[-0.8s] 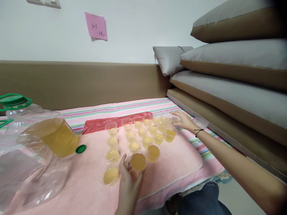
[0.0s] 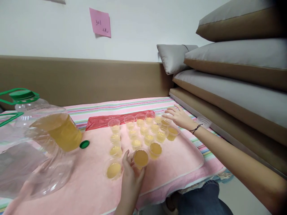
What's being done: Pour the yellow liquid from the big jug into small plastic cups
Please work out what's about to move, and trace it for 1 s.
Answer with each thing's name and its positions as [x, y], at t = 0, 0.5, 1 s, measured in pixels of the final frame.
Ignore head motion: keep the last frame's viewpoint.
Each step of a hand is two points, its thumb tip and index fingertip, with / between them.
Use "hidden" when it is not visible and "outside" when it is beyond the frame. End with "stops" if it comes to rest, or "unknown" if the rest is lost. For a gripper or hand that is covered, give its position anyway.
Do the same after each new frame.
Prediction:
right hand: [173, 116]/[163, 117] [176, 121]/[171, 112] [178, 119]/[172, 112]

